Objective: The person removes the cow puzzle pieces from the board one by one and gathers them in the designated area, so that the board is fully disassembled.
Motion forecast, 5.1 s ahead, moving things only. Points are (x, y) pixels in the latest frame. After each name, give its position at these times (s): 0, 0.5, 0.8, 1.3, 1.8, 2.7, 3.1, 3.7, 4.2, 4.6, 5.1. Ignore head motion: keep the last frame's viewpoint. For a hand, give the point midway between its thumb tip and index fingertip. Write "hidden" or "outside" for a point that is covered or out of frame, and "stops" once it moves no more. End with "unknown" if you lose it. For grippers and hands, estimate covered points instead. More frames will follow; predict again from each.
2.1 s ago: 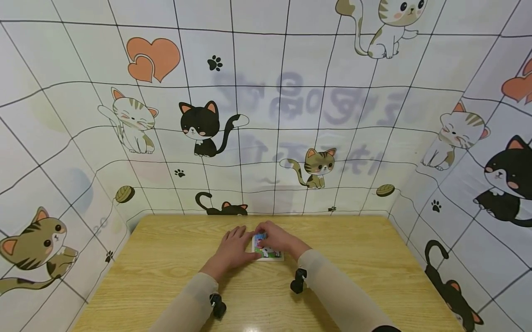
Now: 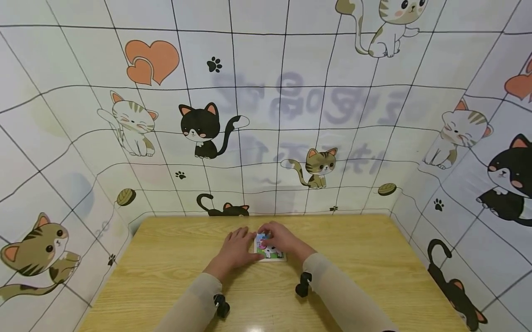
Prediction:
blue and pink puzzle piece: (261, 237) (261, 238) (261, 238) (263, 235) (276, 234) (292, 232) (297, 231) (300, 232) (302, 235) stops
right hand: (262, 239) (262, 238) (264, 239) (266, 237) (278, 235) (297, 233) (302, 232) (305, 232) (306, 237) stops

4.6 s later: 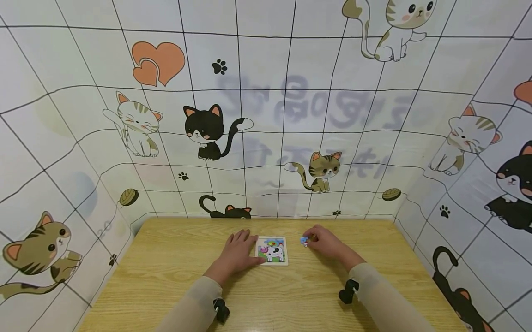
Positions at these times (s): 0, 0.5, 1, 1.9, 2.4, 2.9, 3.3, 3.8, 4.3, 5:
right hand: (308, 242) (308, 242) (309, 240) (292, 240) (279, 242) (271, 244) stops

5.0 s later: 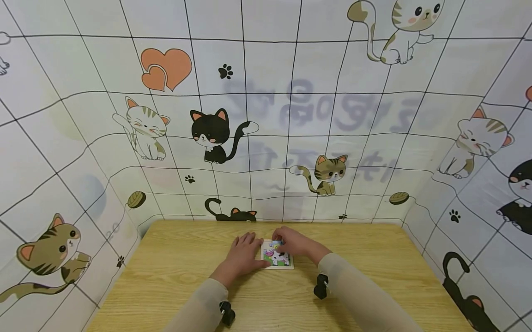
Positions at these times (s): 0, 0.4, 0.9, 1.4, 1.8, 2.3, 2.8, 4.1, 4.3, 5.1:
blue and yellow puzzle piece: (277, 244) (277, 244) (277, 244) (279, 241) (286, 239) (297, 236) (307, 237) (326, 236) (329, 237) (327, 242)
right hand: (277, 246) (277, 246) (277, 246) (280, 242) (286, 241) (298, 238) (308, 238) (327, 238) (329, 238) (330, 244)

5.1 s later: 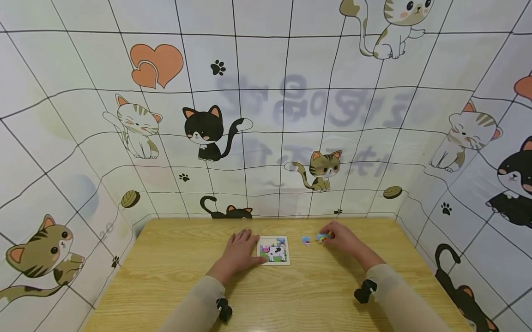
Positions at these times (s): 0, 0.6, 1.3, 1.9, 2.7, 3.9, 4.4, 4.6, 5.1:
right hand: (325, 239) (322, 241) (323, 240) (324, 240) (300, 240) (281, 247) stops

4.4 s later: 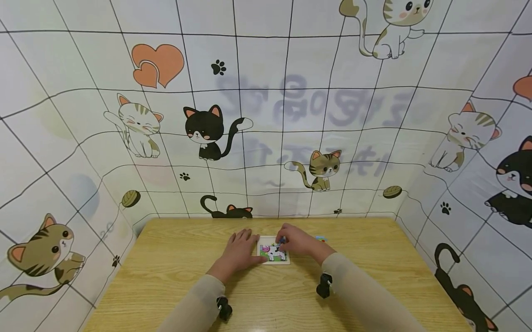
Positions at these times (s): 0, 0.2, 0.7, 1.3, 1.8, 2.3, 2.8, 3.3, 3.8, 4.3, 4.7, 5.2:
blue and white puzzle piece: (282, 241) (282, 241) (282, 240) (281, 239) (281, 239) (283, 240) (287, 237) (299, 234) (312, 232) (323, 232) (331, 231) (335, 235)
right hand: (281, 247) (281, 247) (281, 245) (280, 243) (282, 241) (284, 241) (289, 238) (301, 235) (315, 233) (326, 232) (334, 232) (338, 235)

